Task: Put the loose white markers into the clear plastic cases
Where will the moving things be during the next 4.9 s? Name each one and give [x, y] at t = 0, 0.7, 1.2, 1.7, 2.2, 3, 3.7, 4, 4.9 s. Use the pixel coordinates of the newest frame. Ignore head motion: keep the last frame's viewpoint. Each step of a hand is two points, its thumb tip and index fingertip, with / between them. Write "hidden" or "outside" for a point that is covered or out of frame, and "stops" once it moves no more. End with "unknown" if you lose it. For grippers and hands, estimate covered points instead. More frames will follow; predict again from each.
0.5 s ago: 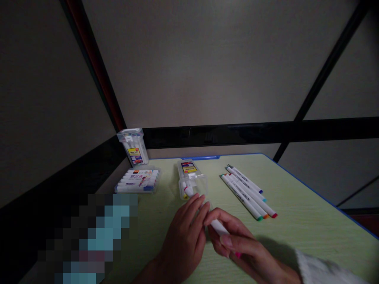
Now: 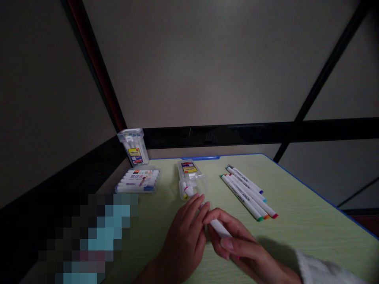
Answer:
white marker with pink ends: [212, 221] [209, 217] [209, 215] [210, 205] [208, 201] [204, 193] [202, 190] [201, 189] [197, 183]
right hand: [222, 243]/[209, 230] [227, 275]/[202, 225] [222, 247]/[201, 210] [213, 216]/[200, 201] [213, 210]/[204, 205] [215, 205]/[211, 201] [214, 208]/[213, 203] [215, 210]/[218, 209] [210, 217]/[204, 199]

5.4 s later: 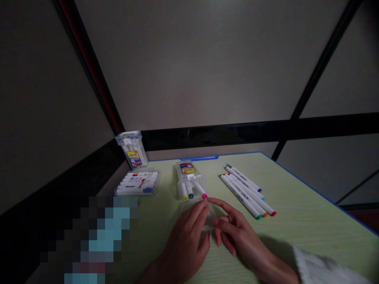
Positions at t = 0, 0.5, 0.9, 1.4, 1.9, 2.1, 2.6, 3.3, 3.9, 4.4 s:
white marker with green ends: [237, 194] [237, 194] [237, 194] [238, 193] [229, 196] [229, 197] [227, 199] [225, 189] [218, 198] [215, 204]
left hand: [201, 232]/[212, 208] [203, 231]/[211, 207] [202, 232]/[211, 210] [202, 231]/[210, 211] [202, 232]/[211, 214] [202, 232]/[211, 214] [202, 232]/[211, 215] [201, 228]/[212, 213] [191, 209]/[184, 194] [195, 209]/[189, 194]
right hand: [210, 215]/[203, 199] [215, 215]/[212, 214] [227, 209]/[222, 212] [243, 199]/[237, 192] [241, 203]/[231, 198] [239, 205]/[230, 201] [237, 210]/[227, 200] [237, 205]/[224, 188] [230, 203]/[222, 204] [225, 207]/[220, 209]

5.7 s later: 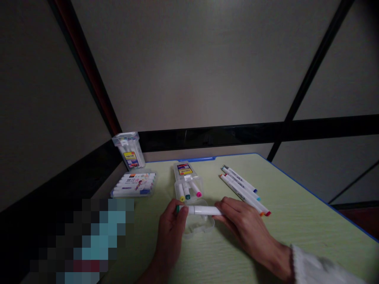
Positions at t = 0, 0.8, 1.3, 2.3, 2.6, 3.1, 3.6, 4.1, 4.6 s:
white marker with green ends: [205, 211] [205, 210] [198, 200] [199, 201] [200, 201] [201, 203] [200, 203] [198, 205] [200, 208]
left hand: [189, 205]/[185, 217] [188, 205]/[188, 211] [176, 198]/[175, 206] [179, 199]/[179, 211] [180, 198]/[180, 209] [181, 202]/[182, 204] [178, 203]/[175, 204] [173, 199]/[174, 209] [175, 203]/[179, 208]
right hand: [215, 215]/[217, 219] [214, 216]/[215, 219] [220, 195]/[217, 200] [227, 190]/[229, 206] [226, 193]/[225, 201] [223, 195]/[222, 197] [222, 201]/[221, 201] [219, 202]/[220, 202] [220, 201]/[224, 207]

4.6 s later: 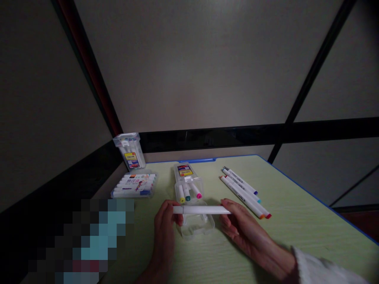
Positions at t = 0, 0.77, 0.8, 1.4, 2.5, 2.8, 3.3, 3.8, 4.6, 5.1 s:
white marker with green ends: [200, 210] [200, 211] [200, 211] [204, 210] [217, 199] [219, 199] [220, 199] [218, 199] [215, 201] [210, 204]
left hand: [175, 204]/[179, 210] [176, 202]/[180, 211] [176, 202]/[180, 210] [175, 200]/[173, 206] [179, 205]/[184, 203] [182, 207]/[183, 197] [185, 209]/[185, 197] [187, 211]/[188, 199] [201, 246]/[218, 225] [205, 251]/[230, 237]
right hand: [220, 203]/[224, 209] [221, 204]/[225, 212] [222, 203]/[225, 212] [221, 202]/[215, 208] [252, 192]/[233, 193] [253, 195]/[232, 196] [249, 195]/[230, 194] [245, 197]/[227, 196] [242, 200]/[222, 199] [234, 210]/[216, 205]

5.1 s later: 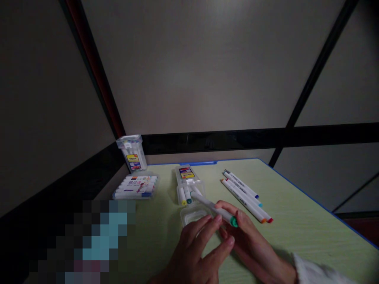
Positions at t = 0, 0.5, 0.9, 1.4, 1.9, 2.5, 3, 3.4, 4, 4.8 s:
white marker with green ends: [212, 207] [204, 208] [202, 205] [199, 199] [195, 194] [193, 193] stops
left hand: [206, 254]/[232, 241] [205, 251]/[228, 236] [203, 245]/[227, 231] [198, 241]/[220, 223] [196, 234]/[209, 209] [194, 238]/[209, 212] [193, 237]/[206, 209] [195, 240]/[208, 217] stops
right hand: [236, 213]/[218, 208] [222, 215]/[211, 210] [219, 212]/[210, 205] [220, 214]/[208, 204] [218, 214]/[203, 202] [220, 213]/[203, 201] [220, 216]/[204, 204] [220, 217]/[207, 207] stops

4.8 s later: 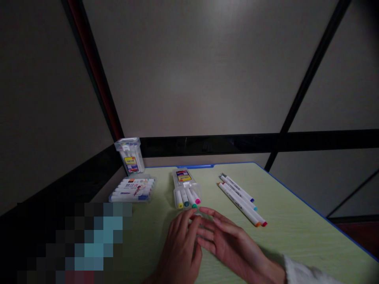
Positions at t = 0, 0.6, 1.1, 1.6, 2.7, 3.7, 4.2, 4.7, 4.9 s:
white marker with orange ends: [237, 203] [237, 203] [237, 203] [237, 203] [228, 202] [215, 200] [207, 217] [206, 212] [206, 211]
left hand: [190, 242]/[204, 219] [189, 242]/[200, 216] [190, 241]/[200, 215] [191, 240]/[201, 217] [190, 239]/[201, 222] [190, 227]/[191, 214] [191, 219]/[186, 212] [182, 210]/[182, 213] [181, 209]/[181, 213]
right hand: [214, 222]/[204, 210] [213, 222]/[203, 210] [212, 223]/[204, 210] [209, 216]/[213, 221] [235, 206]/[236, 208] [221, 207]/[222, 210] [213, 219]/[217, 224] [215, 214]/[219, 216] [214, 210]/[218, 211]

